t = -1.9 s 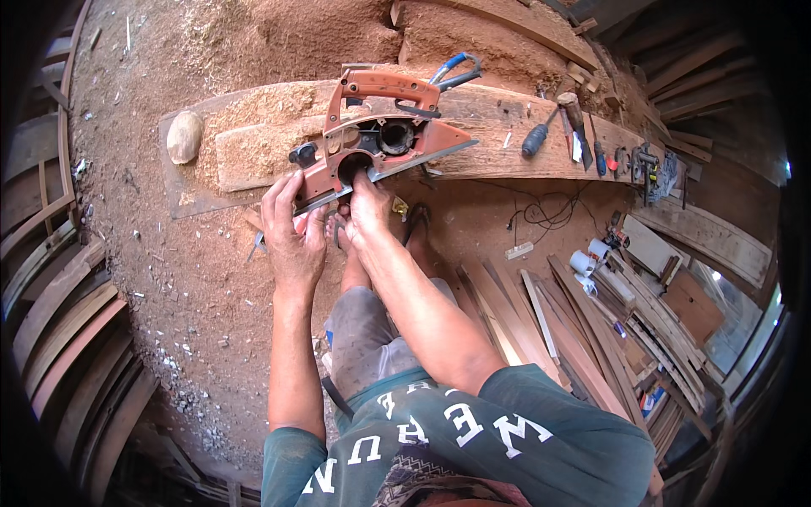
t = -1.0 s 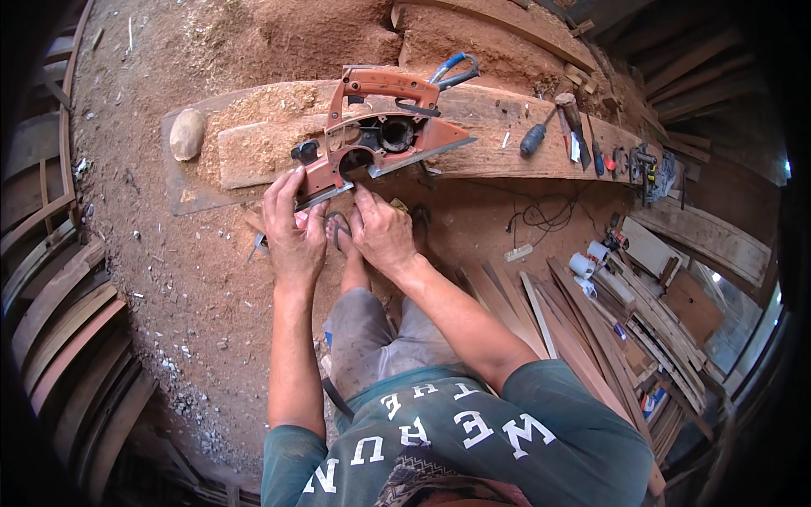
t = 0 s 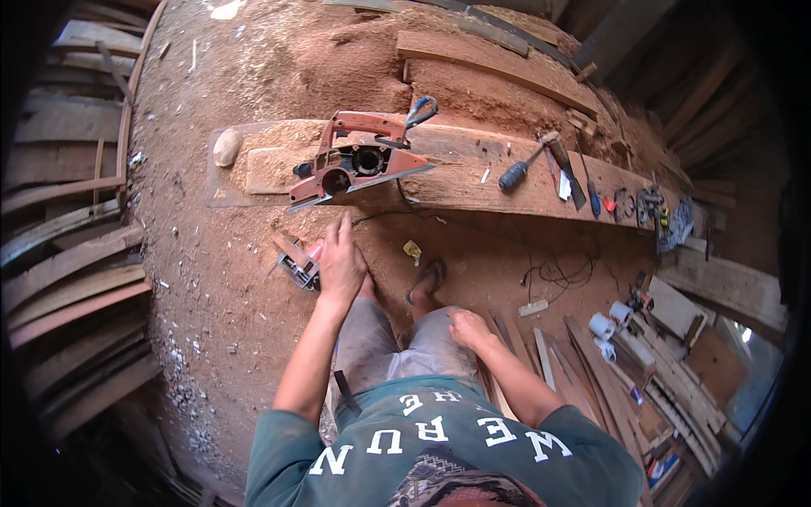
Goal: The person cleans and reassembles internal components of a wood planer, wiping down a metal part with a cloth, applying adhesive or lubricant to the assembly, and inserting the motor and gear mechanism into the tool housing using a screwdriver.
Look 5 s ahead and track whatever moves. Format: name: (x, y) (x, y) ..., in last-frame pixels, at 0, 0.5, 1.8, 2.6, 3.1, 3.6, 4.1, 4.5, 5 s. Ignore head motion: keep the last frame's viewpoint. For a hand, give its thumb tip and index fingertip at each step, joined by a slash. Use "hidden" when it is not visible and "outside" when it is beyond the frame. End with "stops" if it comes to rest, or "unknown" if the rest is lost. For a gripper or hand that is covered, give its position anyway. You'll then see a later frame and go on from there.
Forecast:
left hand: (352, 245)/(346, 212) (361, 224)/(345, 191) (361, 223)/(349, 189) (375, 330)/(366, 304) (431, 285)/(427, 267) (527, 166)/(543, 148) (540, 167)/(549, 155) (562, 222)/(567, 204) (585, 279)/(584, 259)
right hand: (450, 325)/(448, 313) (373, 237)/(359, 196) (389, 266)/(381, 221) (461, 336)/(457, 318) (492, 346)/(489, 338) (538, 331)/(538, 326) (579, 298)/(577, 293) (624, 254)/(634, 245) (637, 204)/(642, 190)

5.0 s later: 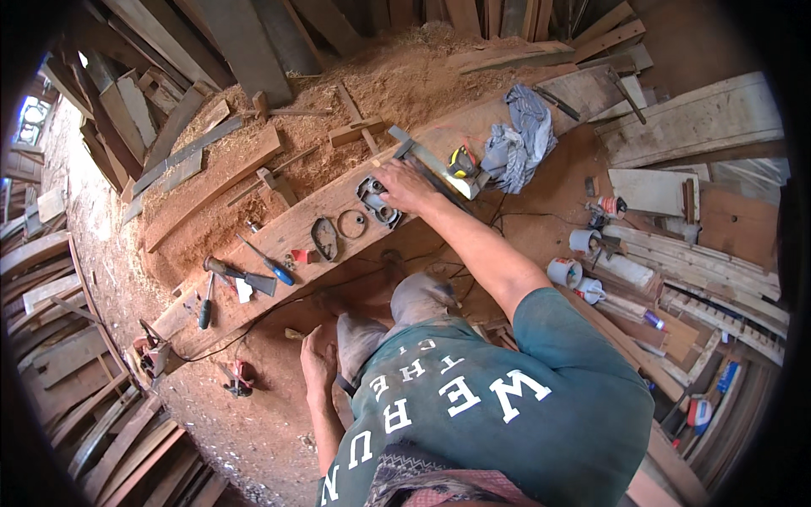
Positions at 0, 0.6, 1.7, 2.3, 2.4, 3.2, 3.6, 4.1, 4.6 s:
metal gear housing with cylinder: (378, 202) (375, 279) (338, 374) (326, 352) (321, 349) (330, 216) (382, 192) (367, 197) (384, 187)
motor armature with fan: (252, 226) (252, 226) (259, 234) (242, 231) (238, 228) (393, 195) (456, 226) (533, 229) (554, 204)
left hand: (330, 346)/(320, 327) (327, 268)/(361, 249) (311, 386)/(331, 364) (305, 365)/(322, 343) (300, 362)/(318, 341) (314, 206)/(323, 213) (368, 188)/(364, 203) (361, 187)/(360, 197) (454, 182)/(446, 170)
right hand: (383, 197)/(376, 174) (395, 275)/(382, 240) (268, 232)/(281, 227) (256, 239)/(261, 229) (254, 237)/(258, 226) (404, 208)/(416, 208) (457, 238)/(458, 234) (525, 245)/(524, 250) (546, 213)/(545, 218)

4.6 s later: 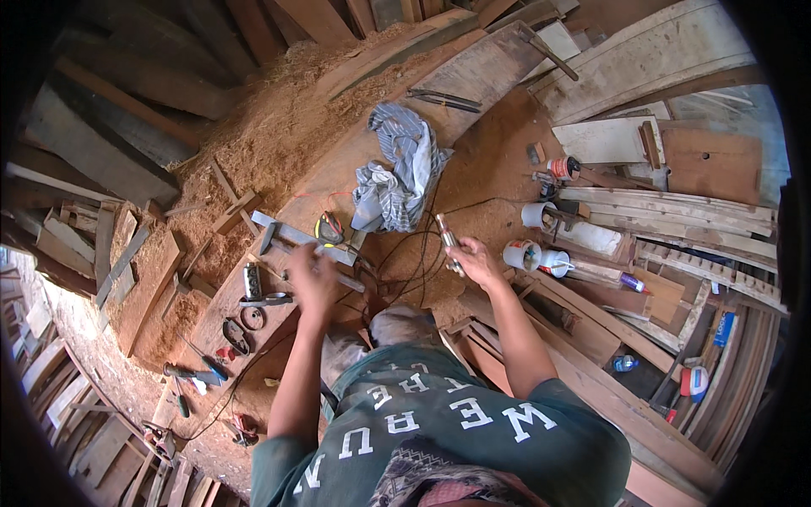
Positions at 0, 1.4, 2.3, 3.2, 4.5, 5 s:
motor armature with fan: (450, 242) (487, 275) (466, 364) (476, 442) (384, 413) (387, 407)
blue-grey striped cloth: (398, 169) (409, 216) (412, 277) (410, 322) (369, 358) (392, 367)
left hand: (326, 255)/(315, 244) (419, 256)/(425, 238) (397, 331)/(400, 326) (446, 438)/(455, 352) (409, 399)/(401, 371) (405, 388)/(390, 364)
right hand: (449, 247)/(452, 247) (475, 284)/(478, 252) (466, 350)/(473, 328) (457, 415)/(468, 385) (372, 388)/(354, 356) (393, 404)/(373, 372)

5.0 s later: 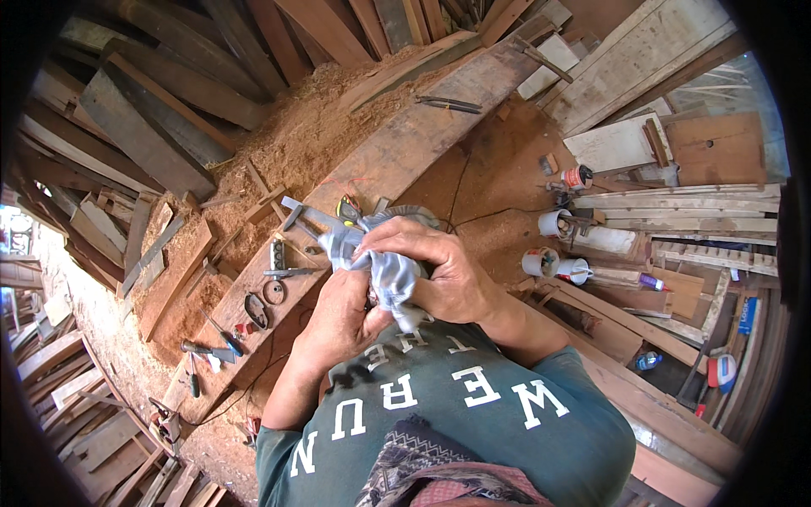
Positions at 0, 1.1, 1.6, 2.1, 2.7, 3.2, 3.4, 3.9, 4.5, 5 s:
motor armature with fan: (376, 298) (361, 262) (365, 246) (362, 241) (366, 277) (367, 262) (367, 269) (372, 254) (324, 215) (333, 221)
blue-grey striped cloth: (384, 264) (401, 253) (391, 229) (389, 256) (392, 255) (373, 233) (395, 245) (401, 255) (363, 236) (365, 230)
left hand: (399, 304)/(387, 279) (391, 277)/(363, 254) (364, 272)/(349, 259) (381, 256)/(367, 248) (351, 258)/(372, 255) (366, 257)/(366, 247) (353, 249)/(365, 245) (357, 229)/(378, 222) (305, 201)/(319, 192) (307, 206)/(328, 193)
right hand: (381, 291)/(365, 251) (381, 246)/(375, 230) (381, 273)/(374, 245) (402, 241)/(393, 230) (379, 250)/(369, 236) (373, 277)/(359, 261) (408, 231)/(400, 225) (381, 226)/(379, 215) (400, 244)/(386, 246) (374, 237)/(379, 213)

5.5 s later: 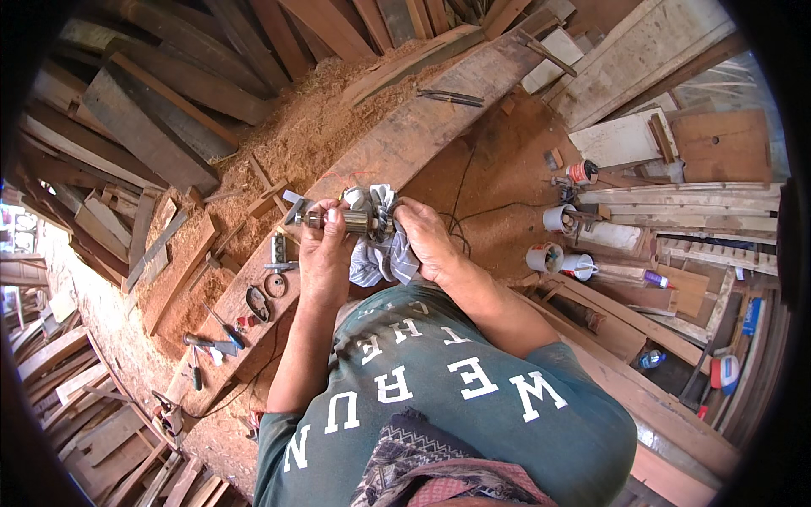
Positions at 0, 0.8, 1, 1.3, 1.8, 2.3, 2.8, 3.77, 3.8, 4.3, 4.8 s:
motor armature with fan: (347, 221) (333, 222) (333, 227) (333, 233) (298, 234) (317, 238) (305, 247) (321, 239) (321, 238) (311, 236) (318, 232)
blue-grey striped cloth: (383, 237) (370, 230) (367, 229) (367, 234) (383, 217) (361, 245) (355, 254) (363, 236) (364, 237) (381, 245) (390, 260)
left hand: (332, 211)/(333, 202) (317, 215)/(321, 210) (316, 216)/(322, 215) (315, 219)/(327, 221) (274, 223)/(292, 219) (300, 224)/(309, 223) (315, 238)/(312, 236) (298, 237)/(316, 221) (299, 237)/(315, 221) (304, 233)/(300, 222) (279, 231)/(302, 219)
right hand: (391, 204)/(376, 209) (378, 226)/(374, 201) (377, 234)/(371, 204) (378, 242)/(369, 213) (415, 184)/(409, 185) (365, 255)/(368, 226) (368, 263)/(368, 251) (350, 252)/(355, 225) (351, 252)/(358, 231) (377, 229)/(376, 207) (381, 260)/(382, 235)

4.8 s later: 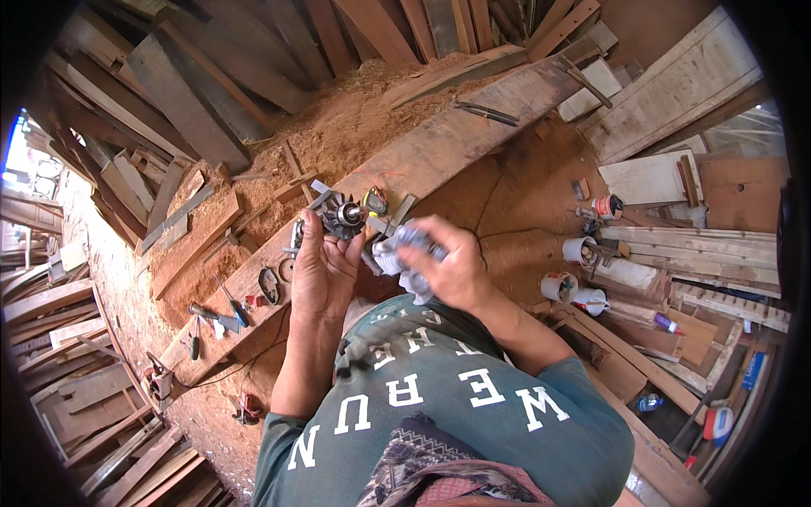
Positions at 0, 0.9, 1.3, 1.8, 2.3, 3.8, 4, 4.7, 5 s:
motor armature with fan: (340, 219) (342, 230) (335, 236) (316, 249) (324, 268) (321, 280) (304, 282) (268, 288) (268, 283)
blue-grey striped cloth: (405, 256) (388, 263) (354, 250) (397, 263) (413, 270) (367, 283) (363, 295) (351, 296) (333, 282)
left hand: (302, 212)/(326, 204) (298, 216)/(335, 213) (295, 223)/(339, 217) (263, 248)/(311, 233) (272, 267)/(326, 245) (308, 284)/(320, 272) (302, 289)/(303, 271) (270, 290)/(267, 273) (282, 284)/(267, 271)
right hand: (397, 254)/(401, 231) (374, 300)/(366, 278) (364, 269)/(353, 246) (414, 237)/(405, 237) (461, 233)/(443, 238) (358, 298)/(355, 290) (353, 307)/(350, 297) (345, 306)/(337, 289) (324, 296)/(317, 279)

